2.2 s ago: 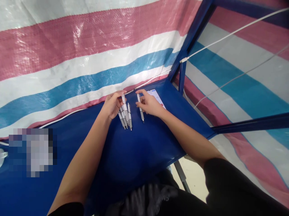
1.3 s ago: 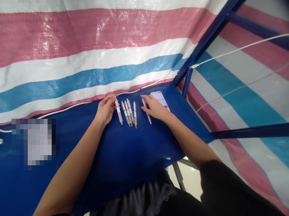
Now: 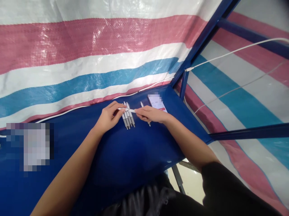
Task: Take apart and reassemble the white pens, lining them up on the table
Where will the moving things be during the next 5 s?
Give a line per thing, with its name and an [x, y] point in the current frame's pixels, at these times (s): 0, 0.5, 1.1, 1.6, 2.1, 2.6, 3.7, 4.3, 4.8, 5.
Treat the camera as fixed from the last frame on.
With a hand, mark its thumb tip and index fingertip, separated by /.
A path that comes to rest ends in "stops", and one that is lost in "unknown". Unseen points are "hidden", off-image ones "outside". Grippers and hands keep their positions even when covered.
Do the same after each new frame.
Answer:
white pen with grey grip: [128, 110] [134, 111] [133, 108] [132, 105] [134, 101] [133, 101] [130, 109] [128, 108] stops
left hand: [125, 109]/[126, 108] [128, 113]/[127, 115] [126, 111]/[127, 112] [124, 109]/[125, 109] [124, 108]/[125, 107] [123, 108]/[125, 107] [125, 109]/[124, 108] [125, 108]/[124, 107] stops
right hand: [132, 110]/[142, 117] [137, 111]/[143, 115] [138, 105]/[142, 108] [137, 102]/[141, 103] [144, 93]/[147, 89] [144, 94]/[147, 91] [137, 103]/[143, 110] [136, 104]/[140, 108] [135, 106]/[141, 110] [136, 103]/[144, 113]

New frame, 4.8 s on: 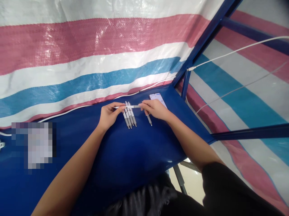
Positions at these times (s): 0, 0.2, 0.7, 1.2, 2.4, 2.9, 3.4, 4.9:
white pen with grey grip: [129, 107] [129, 107] [133, 109] [144, 106] stops
left hand: [126, 106]/[125, 105] [127, 105]/[124, 105] [135, 109]/[130, 104] [128, 106]/[128, 106] [128, 109]/[129, 106] [135, 114]/[132, 103] stops
right hand: [137, 105]/[142, 110] [138, 103]/[145, 112] [135, 117]/[130, 102] [140, 105]/[138, 90] [140, 109]/[139, 95] stops

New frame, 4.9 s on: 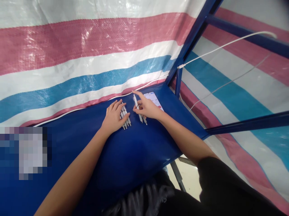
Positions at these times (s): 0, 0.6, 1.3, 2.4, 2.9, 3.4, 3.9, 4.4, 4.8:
white pen with grey grip: [128, 115] [128, 115] [128, 115] [128, 115] [128, 115] [128, 115] [128, 115] [127, 110] [125, 101]
left hand: [129, 113]/[127, 104] [129, 113]/[127, 103] [129, 113]/[127, 103] [129, 113]/[126, 103] [129, 113]/[126, 103] [129, 113]/[126, 103] [130, 113]/[127, 104] [129, 101]/[129, 90] [125, 95]/[120, 92]
right hand: [135, 110]/[131, 93] [134, 110]/[131, 93] [135, 109]/[131, 98] [133, 110]/[131, 97] [135, 108]/[134, 96] [134, 110]/[129, 98] [134, 108]/[132, 103] [132, 103]/[133, 107] [127, 108]/[133, 114]

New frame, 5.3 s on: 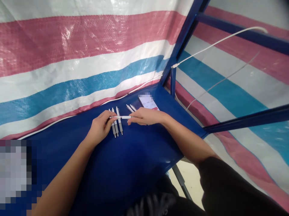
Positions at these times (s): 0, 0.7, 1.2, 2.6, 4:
white pen with grey grip: [121, 118] [122, 117] [124, 115] [123, 114] [124, 109]
right hand: [127, 121]/[130, 126] [126, 121]/[137, 122] [127, 116]/[134, 123] [131, 113]/[133, 110] [141, 96]/[143, 92]

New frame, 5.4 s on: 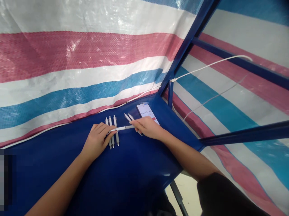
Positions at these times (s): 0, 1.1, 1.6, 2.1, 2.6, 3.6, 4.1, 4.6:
white pen with grey grip: [122, 128] [126, 132] [135, 126] [132, 129] [132, 130] [134, 130] [137, 126] [137, 124]
left hand: [115, 130]/[116, 129] [113, 127]/[109, 126] [124, 110]/[118, 110] [123, 113]/[116, 112] [123, 113]/[117, 113] [126, 112]/[120, 112] [131, 112]/[126, 110] [119, 117]/[115, 115]
right hand: [128, 124]/[134, 129] [128, 129]/[137, 140] [135, 116]/[138, 123] [131, 129]/[133, 126] [132, 130]/[138, 128] [134, 123]/[139, 124] [137, 120]/[140, 122] [131, 130]/[135, 129]

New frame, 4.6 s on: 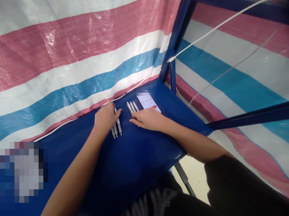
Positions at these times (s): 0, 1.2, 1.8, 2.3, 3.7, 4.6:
white pen with grey grip: [118, 122] [122, 123] [119, 115] [120, 116] [120, 112] [118, 115]
left hand: [119, 109]/[115, 107] [115, 122]/[117, 122] [110, 116]/[112, 117] [112, 117]/[113, 116] [109, 115]/[110, 120] [112, 117]/[111, 117]
right hand: [131, 120]/[136, 119] [128, 127]/[133, 131] [130, 113]/[134, 114] [130, 110]/[135, 112] [132, 105]/[136, 101] [126, 115]/[131, 115]

